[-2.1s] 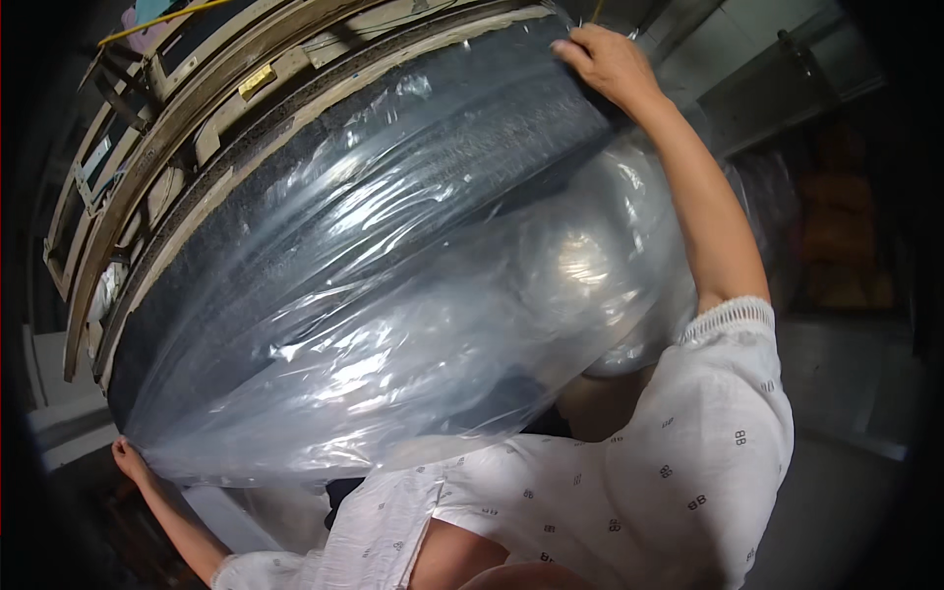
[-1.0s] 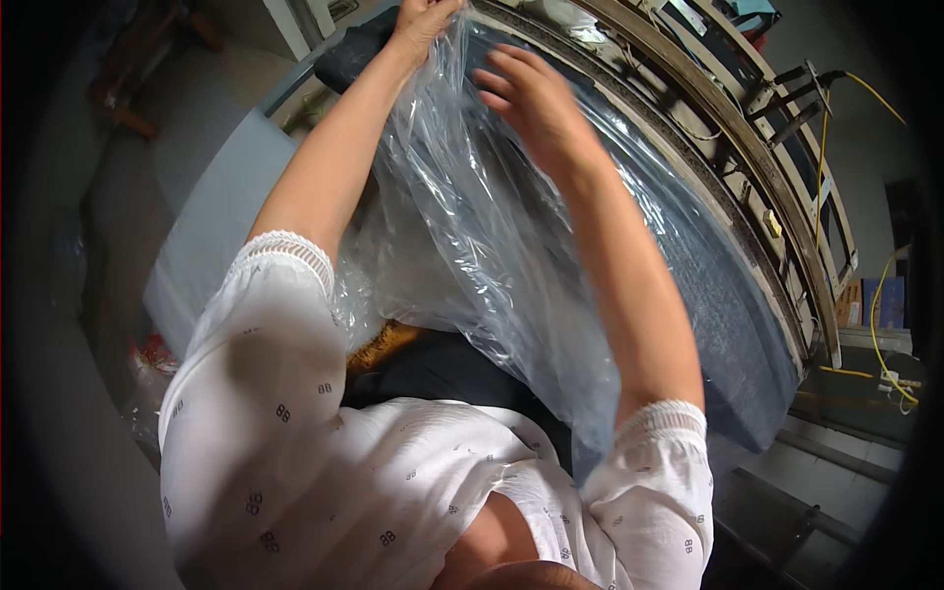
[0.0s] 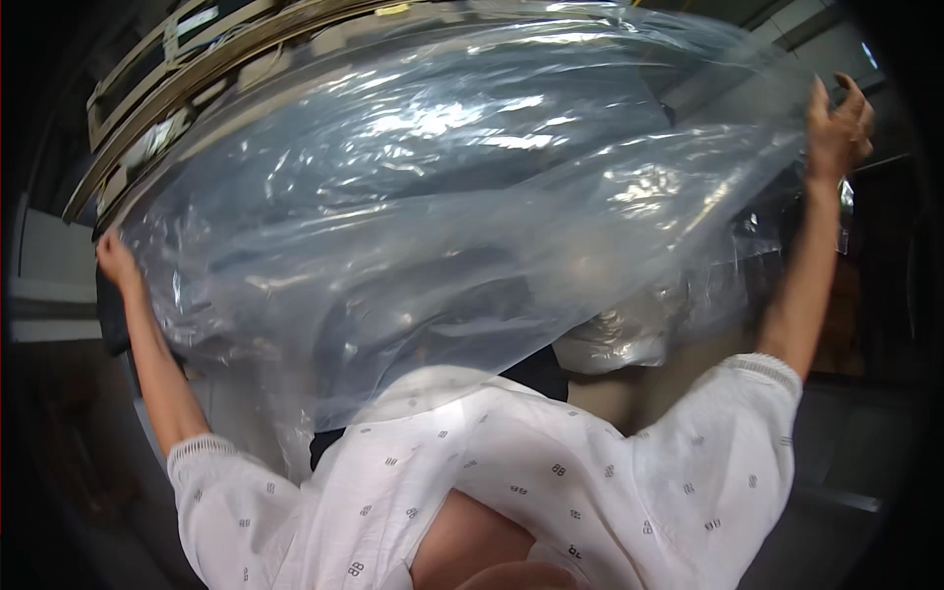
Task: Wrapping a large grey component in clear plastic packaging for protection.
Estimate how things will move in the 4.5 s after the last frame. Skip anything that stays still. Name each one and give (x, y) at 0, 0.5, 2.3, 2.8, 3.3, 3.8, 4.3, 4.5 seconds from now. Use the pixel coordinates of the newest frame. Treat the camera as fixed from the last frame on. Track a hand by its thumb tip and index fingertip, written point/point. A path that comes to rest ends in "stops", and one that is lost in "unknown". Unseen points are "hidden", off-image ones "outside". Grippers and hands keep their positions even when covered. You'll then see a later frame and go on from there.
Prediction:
large clear plastic bag: (443, 214) (419, 241) (326, 199) (318, 205) (312, 205) (333, 182) (406, 190) (419, 178)
left hand: (111, 229)/(108, 230) (89, 311)/(86, 315) (72, 306)/(73, 299) (105, 206)/(105, 205) (97, 227)/(103, 228) (101, 228)/(104, 223) (207, 128)/(204, 120) (390, 80)/(373, 71)
right hand: (824, 80)/(844, 74) (621, 117)/(641, 92) (626, 2)/outside (606, 32)/(609, 34) (615, 28)/(624, 36) (666, 37)/(661, 46) (635, 84)/(624, 88) (614, 77)/(599, 75)

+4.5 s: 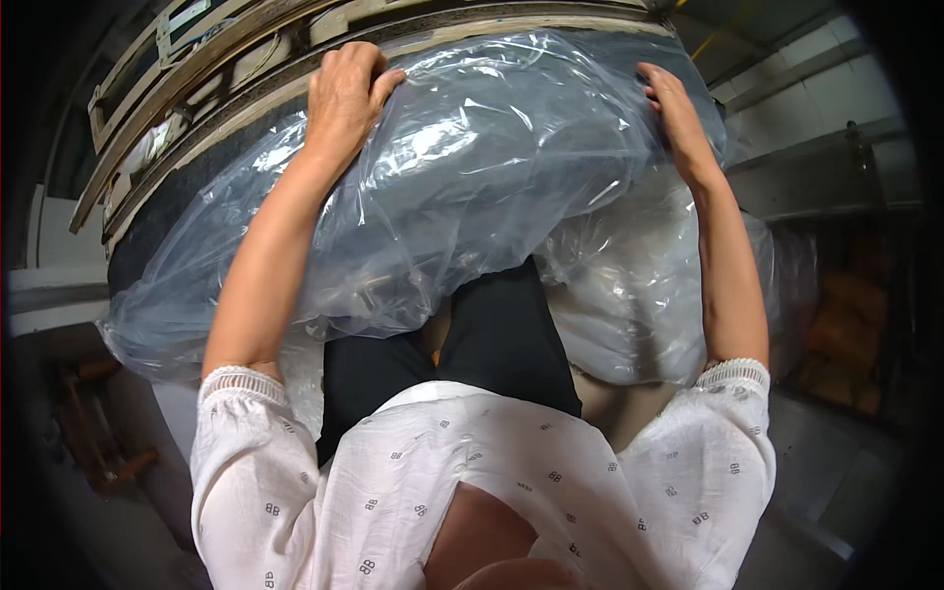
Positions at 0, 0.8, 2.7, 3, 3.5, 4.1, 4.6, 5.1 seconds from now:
large clear plastic bag: (435, 184) (434, 204) (357, 279) (371, 276) (312, 221) (358, 208) (369, 200) (366, 223)
left hand: (399, 74)/(378, 64) (205, 211)/(198, 222) (240, 423)/(232, 422) (263, 417)/(263, 421) (113, 294)/(116, 281) (152, 235)/(158, 235) (157, 239)/(163, 238) (153, 367)/(151, 368)
right hand: (666, 74)/(648, 69) (661, 77)/(659, 62) (413, 68)/(437, 59) (402, 73)/(399, 44) outside (549, 83)/(568, 80) (539, 41)/(549, 40) (493, 53)/(511, 51)

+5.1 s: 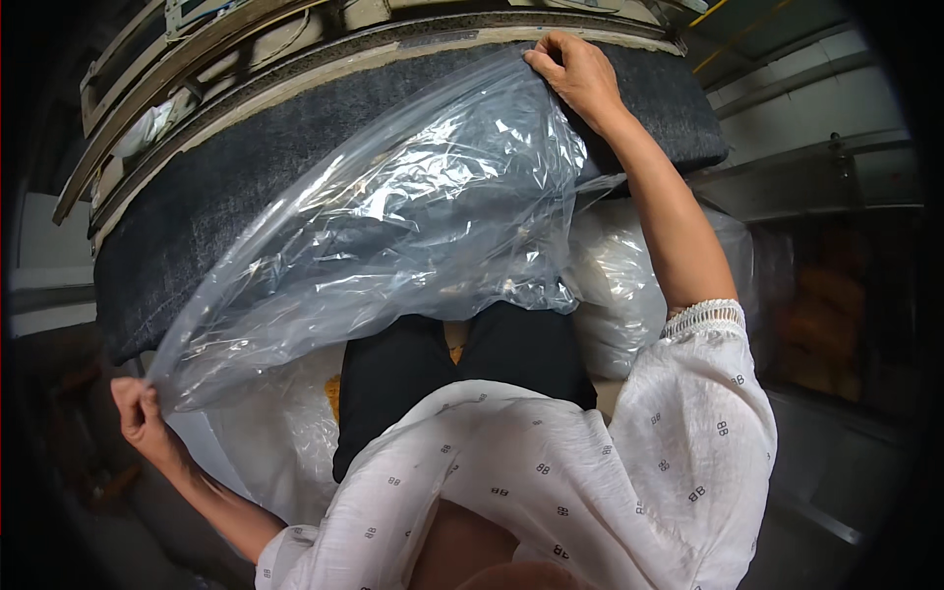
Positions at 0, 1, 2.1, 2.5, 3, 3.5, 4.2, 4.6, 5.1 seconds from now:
large clear plastic bag: (413, 221) (386, 161) (377, 174) (378, 182) (362, 223) (383, 280) (453, 201) (427, 190) (412, 188)
left hand: (149, 388)/(148, 389) (158, 138)/(160, 140) (116, 240)/(123, 232) (498, 289)/(527, 265) (140, 383)/(139, 347) (491, 354)/(523, 281) (111, 264)/(114, 262) (85, 306)/(81, 305) (167, 195)/(169, 171)
right hand: (533, 57)/(546, 56) (572, 10)/(579, 12) (563, 72)/(583, 64) (578, 90)/(591, 81) (611, 161)/(602, 154) (601, 352)/(602, 324) (820, 119)/(821, 118) (664, 97)/(672, 73) (721, 91)/(706, 79)

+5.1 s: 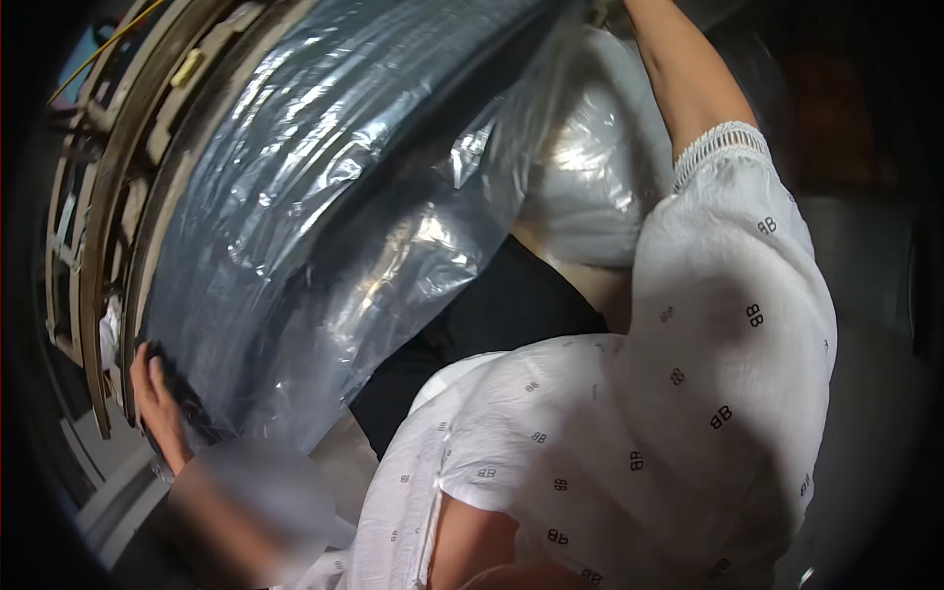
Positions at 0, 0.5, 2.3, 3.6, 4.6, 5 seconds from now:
large clear plastic bag: (339, 206) (341, 180) (374, 60) stops
clear plastic sheet: hidden (617, 146) (433, 309) (265, 431) (281, 437) (291, 438)
left hand: (151, 366)/(142, 349) (161, 327)/(147, 309) (167, 336)/(157, 329) (143, 426)/(139, 419) (196, 476)/(193, 478) (169, 457)/(167, 456)
right hand: outside (562, 104)/(572, 112) (436, 425)/(459, 429) (216, 368)/(154, 351) (228, 353)/(237, 339) (351, 370)/(357, 370)

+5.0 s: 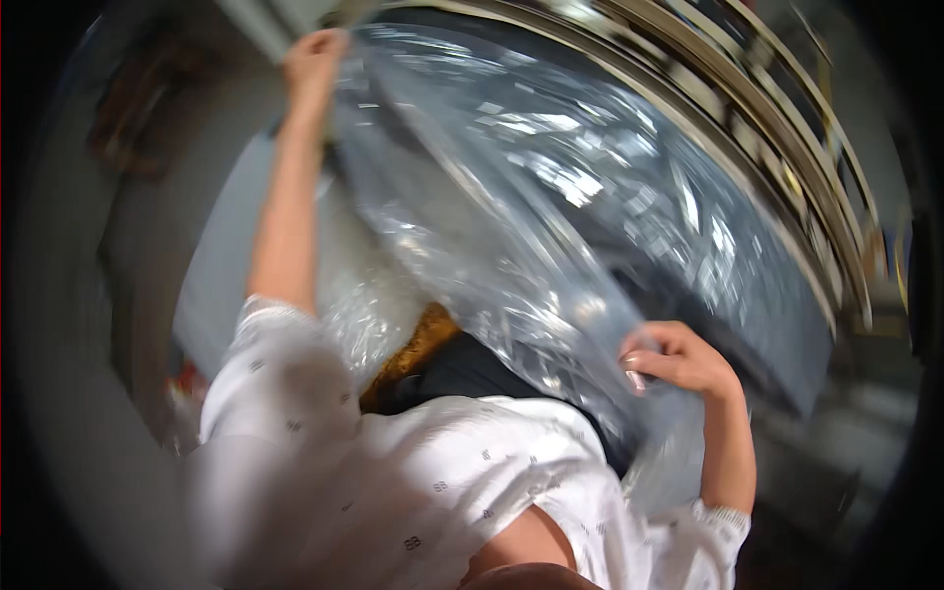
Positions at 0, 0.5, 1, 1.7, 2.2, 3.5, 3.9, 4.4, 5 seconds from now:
large clear plastic bag: (634, 192) (634, 192) (604, 223) (554, 264) (559, 239) (558, 261) (587, 264) (596, 272) (569, 281)
clear plastic sheet: (494, 265) (626, 335) (635, 306) (630, 322) (612, 255) (650, 262) (668, 298) (709, 346) (686, 355)
left hand: (348, 37)/(343, 33) (320, 23)/(313, 20) (224, 43)/(222, 44) (159, 131)/(163, 121) outside/(395, 0) outside outside (636, 149)/(627, 144) (302, 185)/(300, 176)
right hand: (638, 357)/(629, 357) (776, 453)/(782, 440) (794, 330)/(803, 318) (801, 292)/(803, 289) (830, 331)/(832, 331) (851, 318)/(840, 326) (803, 351)/(819, 347) (814, 338)/(826, 336) (799, 315)/(806, 307)

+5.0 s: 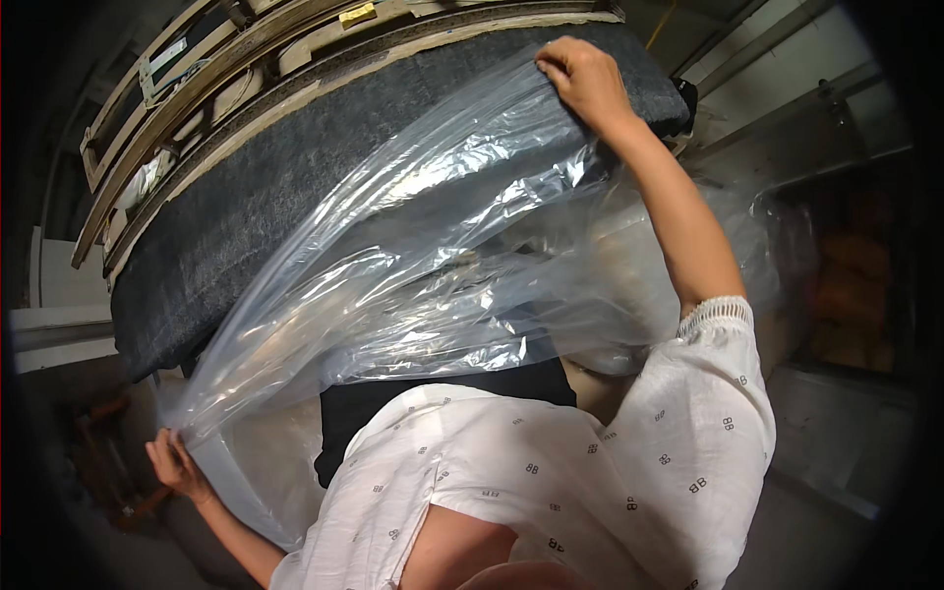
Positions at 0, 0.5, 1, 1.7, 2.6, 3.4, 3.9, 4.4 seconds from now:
large clear plastic bag: (428, 251) (355, 222) (361, 215) (354, 211) (347, 249) (269, 319) (323, 265) (375, 282)
clear plastic sheet: (428, 265) (358, 236) (364, 228) (356, 224) hidden hidden hidden hidden
left hand: (169, 435)/(164, 433) (113, 322)/(113, 311) (124, 223)/(126, 223) (124, 238)/(124, 242) (313, 142)/(290, 110) (200, 419)/(200, 403) (318, 425)/(305, 398) (424, 411)/(419, 375)
right hand: (542, 66)/(542, 51) outside (542, 1)/(550, 3) outside/(567, 13) (401, 163)/(374, 125) (352, 355)/(341, 342) (681, 8)/(655, 13) (425, 335)/(409, 323)

